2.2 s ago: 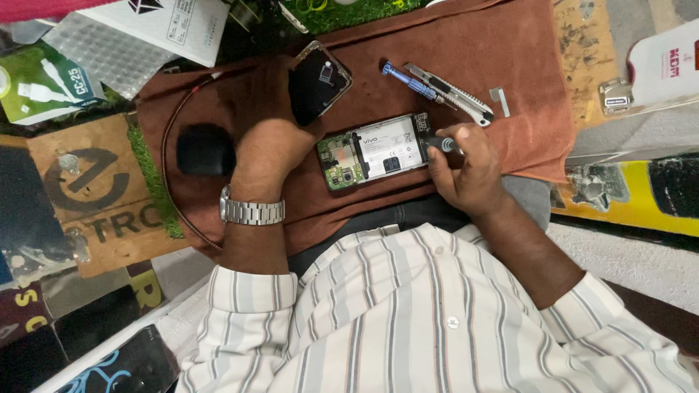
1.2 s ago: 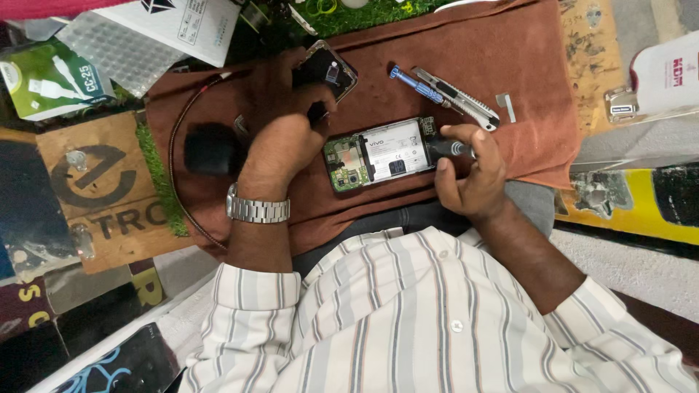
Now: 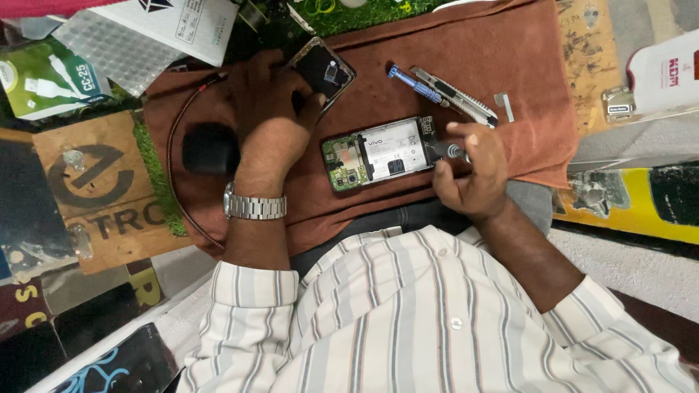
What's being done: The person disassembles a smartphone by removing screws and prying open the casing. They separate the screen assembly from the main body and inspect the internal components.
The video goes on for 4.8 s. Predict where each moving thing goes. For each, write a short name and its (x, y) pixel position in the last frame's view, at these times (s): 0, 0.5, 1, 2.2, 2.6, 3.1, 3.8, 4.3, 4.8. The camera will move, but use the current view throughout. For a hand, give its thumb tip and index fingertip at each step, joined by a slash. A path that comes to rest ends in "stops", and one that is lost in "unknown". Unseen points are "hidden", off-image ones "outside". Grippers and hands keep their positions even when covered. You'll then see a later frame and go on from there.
grey precision screwdriver: (450, 151) (446, 139) (454, 134) (495, 131) (482, 127) (479, 132) (451, 131) (451, 126) (450, 125)
left hand: (321, 102)/(305, 97) (319, 103)/(306, 97) (409, 141)/(407, 123) (432, 149)/(425, 147) (431, 149)/(424, 145) (432, 142)/(425, 140) (291, 87)/(276, 64) (292, 70)/(277, 47) (310, 77)/(306, 60)
right hand: (446, 162)/(471, 145) (458, 144)/(459, 117) (443, 136)/(449, 110) (500, 138)/(528, 127) (481, 137)/(498, 140) (481, 141)/(496, 142) (456, 150)/(459, 146) (457, 144)/(458, 139) (454, 143)/(457, 139)

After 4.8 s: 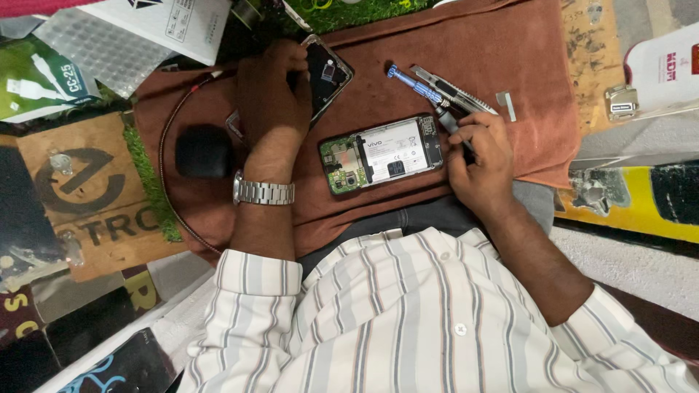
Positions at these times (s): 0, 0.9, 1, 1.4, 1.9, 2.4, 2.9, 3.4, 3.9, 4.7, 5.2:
small black speaker module: (430, 140) (430, 140) (430, 140) (428, 144) (432, 142) (435, 142) (446, 158) (449, 138) (442, 148) (371, 95) (370, 105)
left hand: (306, 75)/(302, 57) (411, 180)/(418, 107) (407, 182)/(417, 106) (411, 183)/(417, 112) (421, 180)/(421, 113) (417, 182)/(421, 113) (414, 184)/(420, 109) (431, 138)/(435, 128) (427, 156)/(438, 126) (357, 111)/(350, 96) (356, 120)/(348, 108)
right hand: (454, 141)/(456, 138) (454, 139)/(455, 128) (450, 143)/(452, 124) (433, 178)/(435, 119) (434, 177)/(436, 117) (434, 180)/(443, 119) (455, 170)/(469, 168) (470, 154)/(480, 148) (461, 170)/(467, 171) (482, 144)/(503, 128) (474, 145)/(495, 126)

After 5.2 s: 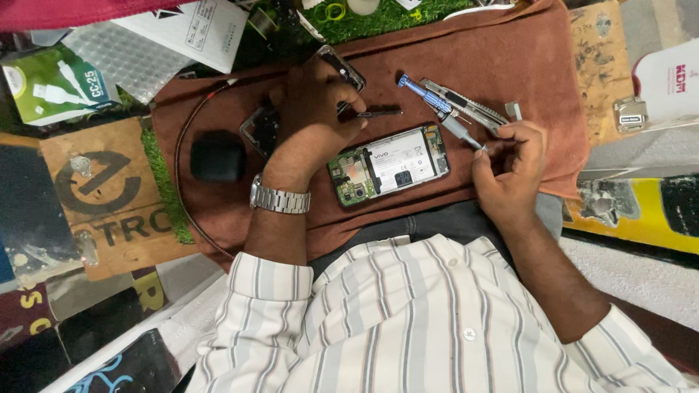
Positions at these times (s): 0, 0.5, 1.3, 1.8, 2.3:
left hand: (365, 127)/(357, 115) (364, 128)/(357, 118) (369, 130)/(366, 107) (370, 175)/(355, 152) (352, 160)/(353, 147)
right hand: (482, 154)/(502, 135) (482, 153)/(499, 133) (471, 151)/(479, 139) stops

